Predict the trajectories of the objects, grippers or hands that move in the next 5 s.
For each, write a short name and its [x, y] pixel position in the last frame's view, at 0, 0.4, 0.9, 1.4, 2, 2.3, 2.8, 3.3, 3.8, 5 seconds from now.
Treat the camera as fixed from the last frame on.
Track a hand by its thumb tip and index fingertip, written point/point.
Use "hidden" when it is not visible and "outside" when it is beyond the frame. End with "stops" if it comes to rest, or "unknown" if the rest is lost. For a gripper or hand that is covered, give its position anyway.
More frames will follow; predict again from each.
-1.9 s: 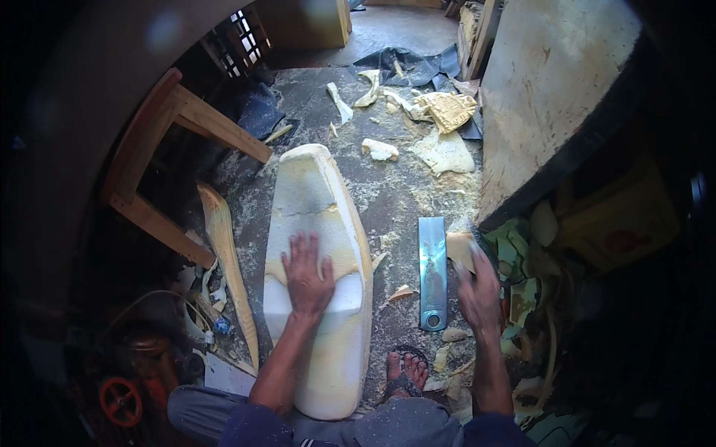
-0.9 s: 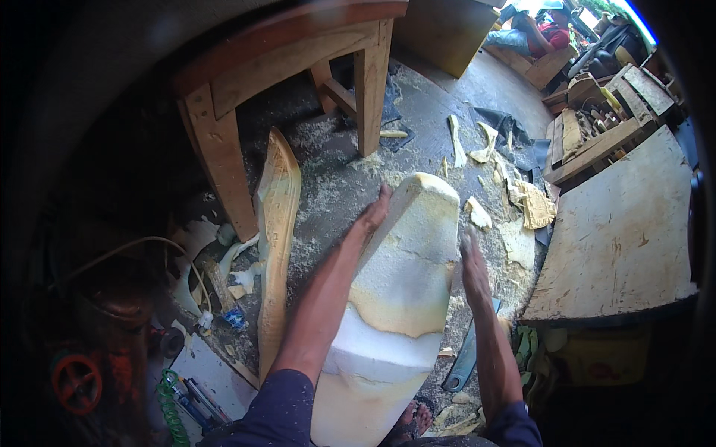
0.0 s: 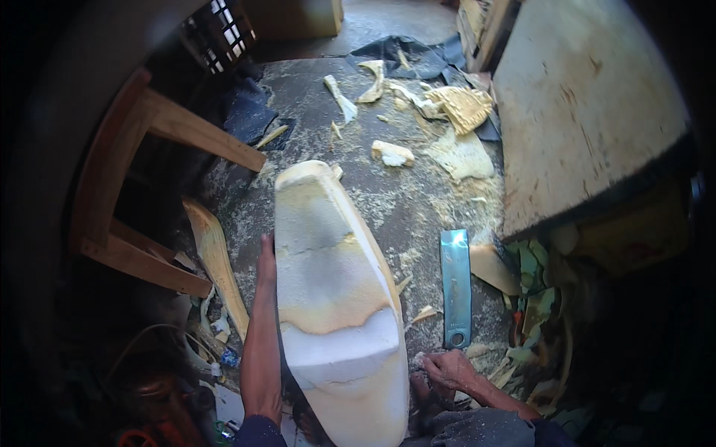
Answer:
foam motorcycle seat: [339, 304] [353, 326] [340, 315] [322, 308] [325, 310] [318, 303] [322, 321] [335, 325] [343, 315] [355, 318]
thin pale foam sheet: [460, 155] [460, 155] [460, 155] [460, 155] [460, 155] [460, 155] [460, 155] [460, 155] [460, 150] [448, 291]
left hand: [265, 230]/[283, 226] [302, 274]/[267, 238] [440, 402]/[450, 378] [254, 299]/[238, 295] [255, 306]/[244, 292] [378, 349]/[374, 344] [357, 428]/[343, 425] [371, 437]/[360, 436] [382, 441]/[385, 429] [362, 419]/[381, 400]
right hand: [421, 357]/[423, 355] [455, 341]/[456, 326] [445, 341]/[444, 328] [397, 391]/[393, 371] [500, 315]/[501, 305] [459, 341]/[455, 331] [418, 361]/[419, 338] [384, 210]/[378, 190] [453, 167]/[465, 153] [458, 333]/[461, 327]

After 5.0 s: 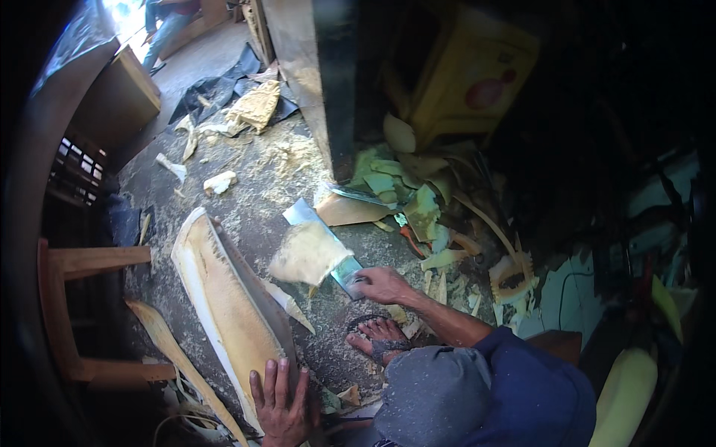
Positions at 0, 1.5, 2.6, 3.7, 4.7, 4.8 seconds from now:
foam motorcycle seat: [233, 318] [234, 309] [232, 307] [266, 318] [285, 318] [284, 313]
long curved foam strip: [488, 223] hidden [434, 167] hidden hidden hidden
left hand: [308, 398]/[304, 374] [312, 390]/[305, 375] [309, 392]/[307, 376] [348, 381]/[343, 361] [364, 376]/[361, 357] [360, 382]/[359, 362]
right hand: [353, 282]/[359, 275] [398, 227]/[401, 210] [418, 236]/[438, 224] [441, 190]/[447, 173] [469, 165]/[451, 159] [472, 161]/[458, 156]

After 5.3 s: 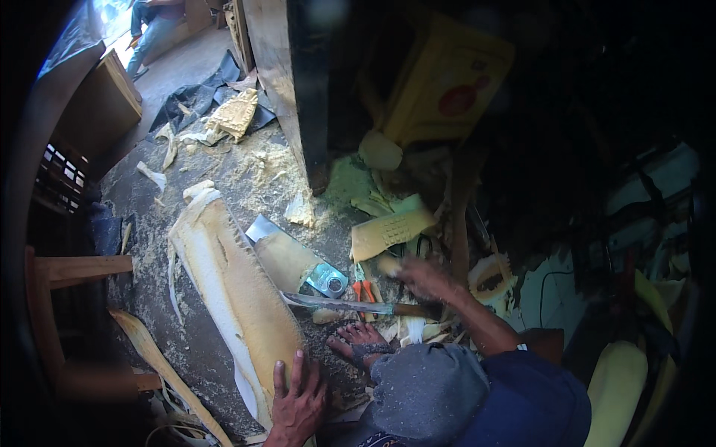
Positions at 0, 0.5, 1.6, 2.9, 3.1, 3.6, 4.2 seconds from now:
foam motorcycle seat: [241, 304] [240, 307] [240, 323] [289, 321] [298, 304] [292, 296] [234, 331]
thin pale foam sheet: [284, 260] [284, 260] [268, 258] [221, 229] [219, 212] [222, 213] [221, 229]
yellow foam block with grid pattern: [392, 229] [389, 228] [369, 215] stops
left hand: [327, 393]/[321, 380] [326, 394]/[321, 382] [316, 392]/[310, 381] [218, 437]/[206, 425] outside [216, 424]/[201, 418] [272, 365]/[246, 345]
right hand: [406, 283]/[395, 270] [406, 255]/[399, 235] [295, 252]/[298, 243] [271, 205]/[273, 179] [269, 192]/[264, 165] [270, 186]/[266, 160] [271, 202]/[282, 169]

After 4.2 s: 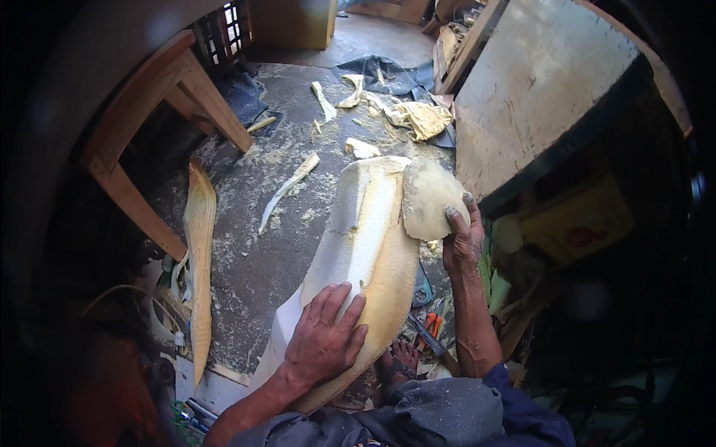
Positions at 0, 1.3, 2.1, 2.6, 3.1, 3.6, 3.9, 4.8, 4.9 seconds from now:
thin pale foam sheet: [432, 201] [423, 188] [428, 195] [423, 194] [426, 192] [424, 192] [427, 193] stops
black scissors: [491, 320] [491, 320] [491, 320] [485, 317] [474, 331] [438, 280] [425, 281] [434, 238] [440, 232]
left hand: [361, 329]/[360, 298] [398, 205]/[386, 171] [401, 189]/[388, 170] [396, 191]/[392, 166] [395, 193]/[388, 166] [393, 190]/[387, 165] [397, 192]/[389, 165] [401, 199]/[396, 170] [401, 200]/[397, 171]
right hand: [450, 211]/[463, 195] [424, 192]/[438, 170] [455, 328]/[455, 320] [475, 335]/[470, 322] [452, 340]/[457, 330] [388, 306]/[400, 296] [382, 296]/[389, 292] [391, 247]/[390, 259] [396, 238]/[394, 250]

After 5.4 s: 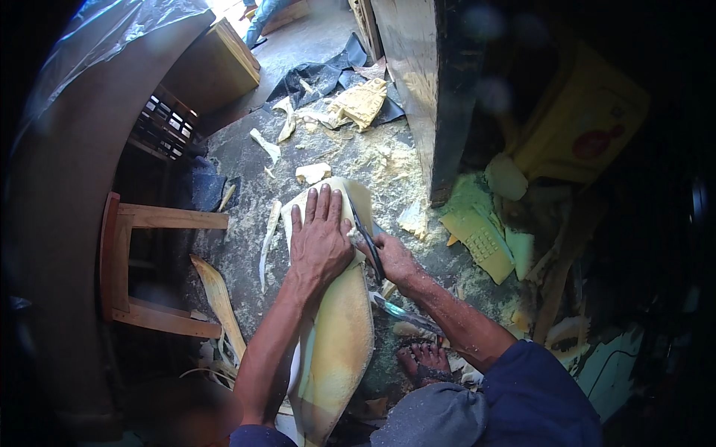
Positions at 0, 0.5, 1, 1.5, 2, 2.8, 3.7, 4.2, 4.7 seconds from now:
thin pale foam sheet: [333, 212] [327, 219] [360, 231] [365, 232] [367, 224] [364, 236] [343, 208] [339, 220] [334, 225]
black scissors: [367, 240] [425, 225] [426, 238] stops
left hand: [345, 222]/[334, 192] [359, 225]/[335, 191] [393, 273]/[362, 230] [400, 296]/[369, 254] [400, 297]/[375, 256] [392, 297]/[368, 260] [373, 302]/[348, 265] stops
right hand: [356, 240]/[368, 252] [399, 226]/[415, 213] [359, 192]/[365, 198] [368, 188]/[376, 189] [375, 180]/[381, 179] [331, 195]/[335, 194] [287, 239]/[286, 225] [421, 219]/[425, 226] [536, 194]/[539, 188]

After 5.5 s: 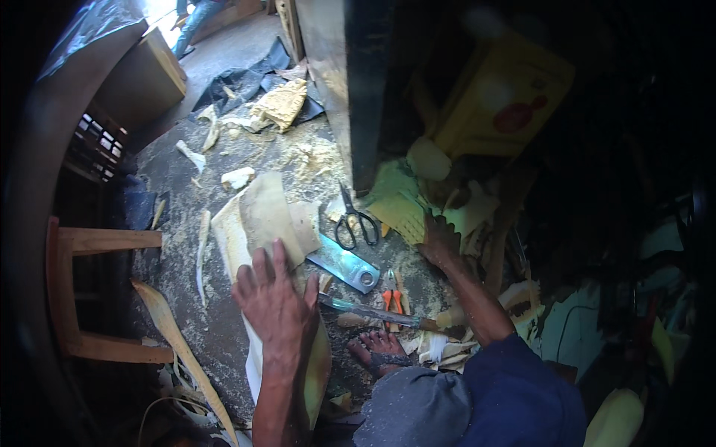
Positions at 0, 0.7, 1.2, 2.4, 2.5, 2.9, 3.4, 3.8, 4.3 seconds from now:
foam motorcycle seat: [274, 313] [264, 315] [271, 325] [268, 328] [268, 326] [269, 326] [256, 342] stops
thin pale foam sheet: [270, 218] [328, 295] [375, 349] stops
yellow foam block with grid pattern: [405, 218] [371, 247] [295, 238] [292, 239] [291, 240] [291, 241] [252, 184] [256, 205] [264, 199]
left hand: [308, 276]/[278, 247] [307, 289]/[318, 283] [274, 265]/[261, 257] [285, 271]/[262, 251] [284, 271]/[261, 244] [280, 270]/[256, 242] [267, 272]/[231, 252] [267, 272]/[249, 263] [274, 271]/[259, 265]
right hand: [429, 236]/[441, 210] [428, 228]/[411, 214] [279, 200]/[278, 159] [286, 204]/[299, 182] [284, 204]/[298, 181] [282, 201]/[291, 184] [290, 250]/[280, 256] [321, 210]/[320, 187] [314, 206]/[306, 191]

